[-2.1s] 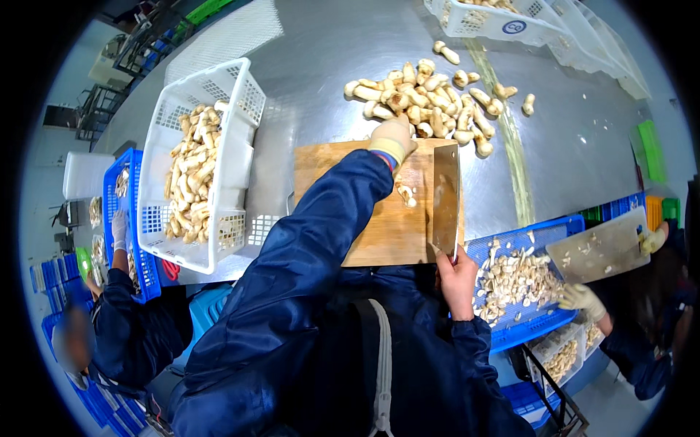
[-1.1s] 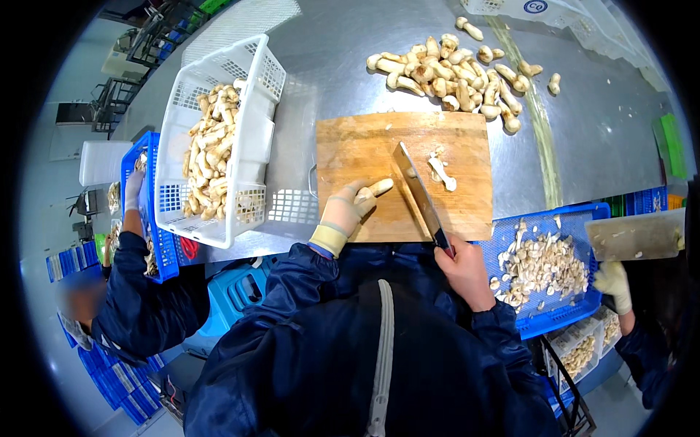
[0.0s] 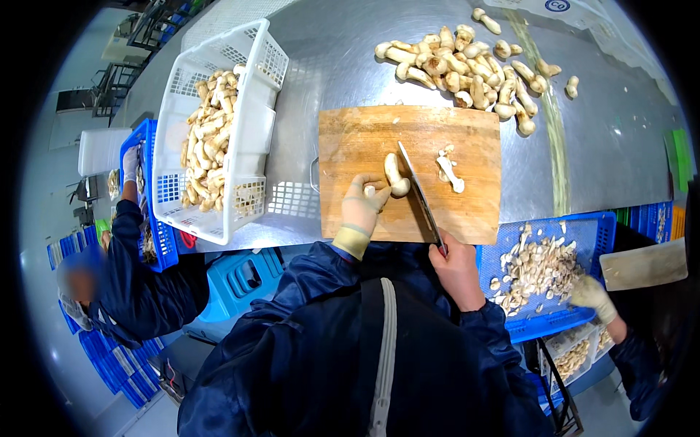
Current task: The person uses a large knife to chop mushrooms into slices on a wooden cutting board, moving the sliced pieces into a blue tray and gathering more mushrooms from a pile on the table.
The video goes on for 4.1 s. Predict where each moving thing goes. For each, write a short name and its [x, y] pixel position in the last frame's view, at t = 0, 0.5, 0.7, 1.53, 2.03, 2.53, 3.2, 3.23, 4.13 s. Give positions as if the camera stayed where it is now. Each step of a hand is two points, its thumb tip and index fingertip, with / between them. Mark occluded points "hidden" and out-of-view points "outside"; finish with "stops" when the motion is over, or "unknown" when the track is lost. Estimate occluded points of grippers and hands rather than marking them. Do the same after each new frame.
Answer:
large steel cleaver: [419, 193] [411, 195] [401, 196] [399, 212] [441, 171] [435, 173] [447, 172] [450, 174] [416, 162]
curved cream mushroom: [395, 175] [394, 183] [388, 189] [393, 208] [389, 191] [206, 86] hidden hidden hidden
brown-streaked mushroom: [416, 73] [416, 73] [416, 73] [416, 73] [416, 73] [416, 73] [423, 92] [421, 99] [381, 161]
left hand: [391, 188]/[380, 181] [400, 191]/[388, 183] [395, 196]/[387, 187] [401, 199]/[392, 192] [390, 180]/[376, 184] [210, 83]/[203, 81] [415, 101]/[413, 97] [417, 107]/[415, 101] [386, 164]/[386, 159]
right hand: [434, 247]/[436, 232] [431, 249]/[432, 234] [421, 255]/[427, 239] [428, 271]/[432, 253] [453, 223]/[456, 215] [449, 226]/[450, 209] [453, 227]/[456, 212] [454, 227]/[457, 212] [428, 216]/[428, 218]

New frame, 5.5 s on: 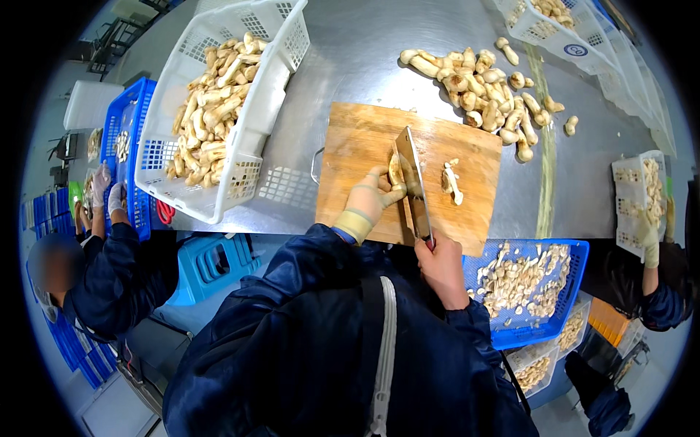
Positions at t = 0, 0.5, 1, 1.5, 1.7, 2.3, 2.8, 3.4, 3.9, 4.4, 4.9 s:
large steel cleaver: [413, 180] [407, 148] [496, 174] [489, 178] [492, 179] [441, 177] [430, 168] [410, 181] [407, 170] [398, 205] [399, 208]
brown-streaked mushroom: [396, 173] [393, 174] [393, 157] hidden hidden hidden hidden [365, 214] [365, 220] stops
thick cream mushroom: [421, 63] [421, 63] [421, 63] [416, 72] [413, 77] [408, 182] [403, 180] [394, 187] [393, 185] [382, 188] [385, 187]
left hand: [403, 191]/[388, 171] [395, 189]/[385, 171] [397, 170]/[395, 153] [400, 69]/[402, 67] [404, 91]/[403, 79] [395, 180]/[394, 177] [393, 176]/[388, 175] [392, 180]/[383, 185] [390, 185]/[379, 183] [387, 182]/[382, 180] [384, 186]/[373, 176]
right hand: [420, 237]/[421, 240] [414, 199]/[414, 201] [478, 220]/[476, 221] [470, 232]/[477, 225] [475, 234]/[483, 221] [445, 246]/[446, 234] [432, 228]/[439, 228] [416, 231]/[417, 226] [415, 226]/[417, 230] [407, 268]/[415, 252] [407, 270]/[414, 259]

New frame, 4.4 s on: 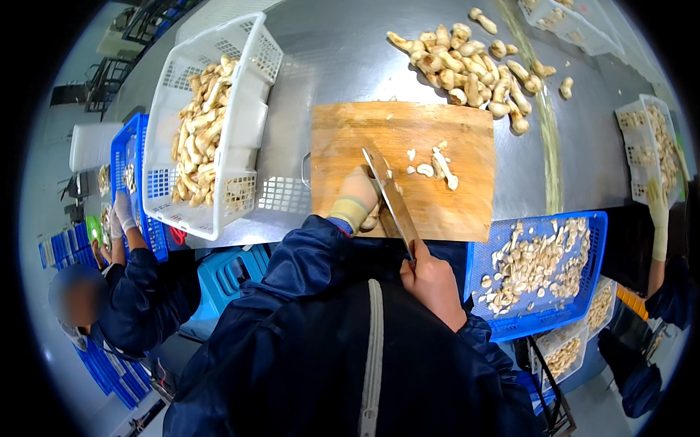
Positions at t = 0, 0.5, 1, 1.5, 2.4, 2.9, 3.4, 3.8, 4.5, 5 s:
large steel cleaver: [390, 199] [391, 202] [414, 149] [421, 153] [409, 145] [417, 166] [503, 188] [465, 173] [402, 180] [414, 184]
brown-streaked mushroom: [370, 219] [366, 219] [358, 214] [396, 178] hidden hidden hidden hidden hidden hidden
thick cream mushroom: [376, 184] [378, 182] [386, 176] [392, 149] hidden hidden hidden hidden hidden hidden
slender round-capped mushroom: hidden hidden hidden hidden hidden hidden [442, 67] [394, 129] [386, 177] [399, 177]
left hand: [383, 177]/[379, 175] [381, 181]/[370, 172] [379, 174]/[378, 177] [391, 156]/[388, 153] [205, 119]/[197, 97] [344, 126]/[376, 116] [435, 79]/[444, 59] [390, 141]/[392, 126] [388, 198]/[381, 169] [409, 191]/[397, 172]
right hand: [406, 262]/[414, 245] [406, 265]/[413, 252] [427, 207]/[427, 210] [434, 196]/[437, 192] [427, 189]/[433, 203] [435, 211]/[434, 228] [490, 243]/[486, 250] [460, 243]/[470, 253] [415, 233]/[418, 222] [426, 237]/[431, 225]

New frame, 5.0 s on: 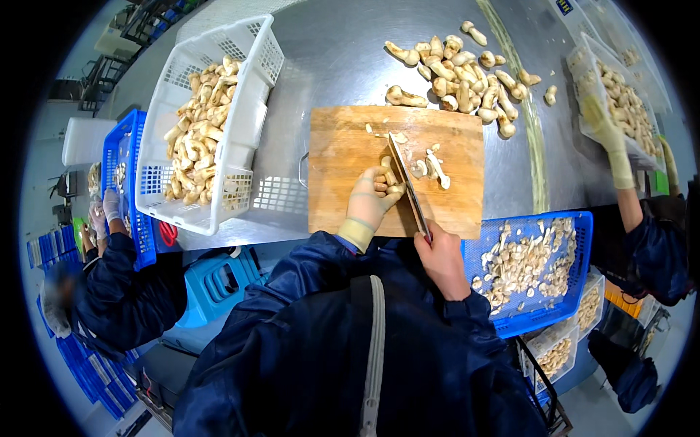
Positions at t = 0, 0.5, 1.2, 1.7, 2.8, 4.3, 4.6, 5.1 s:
large steel cleaver: [407, 184] [409, 185] [410, 181] [428, 160] [439, 173] [504, 150] [509, 150] [515, 146]
tapered brownish mushroom: [406, 98] [406, 98] [406, 98] [406, 98] [399, 99] [368, 162] stops
left hand: [401, 192]/[390, 174] [404, 192]/[391, 173] [405, 196]/[391, 173] [393, 174]/[378, 163] [397, 110]/[393, 101] [296, 88]/[278, 78] [311, 78]/[296, 66] [348, 134]/[345, 122]
right hand: [420, 234]/[424, 222] [422, 234]/[426, 224] [423, 238]/[428, 238] [434, 208]/[433, 214] [436, 220]/[437, 218] [489, 169]/[490, 173] [488, 176]/[490, 174] [493, 190]/[496, 186]

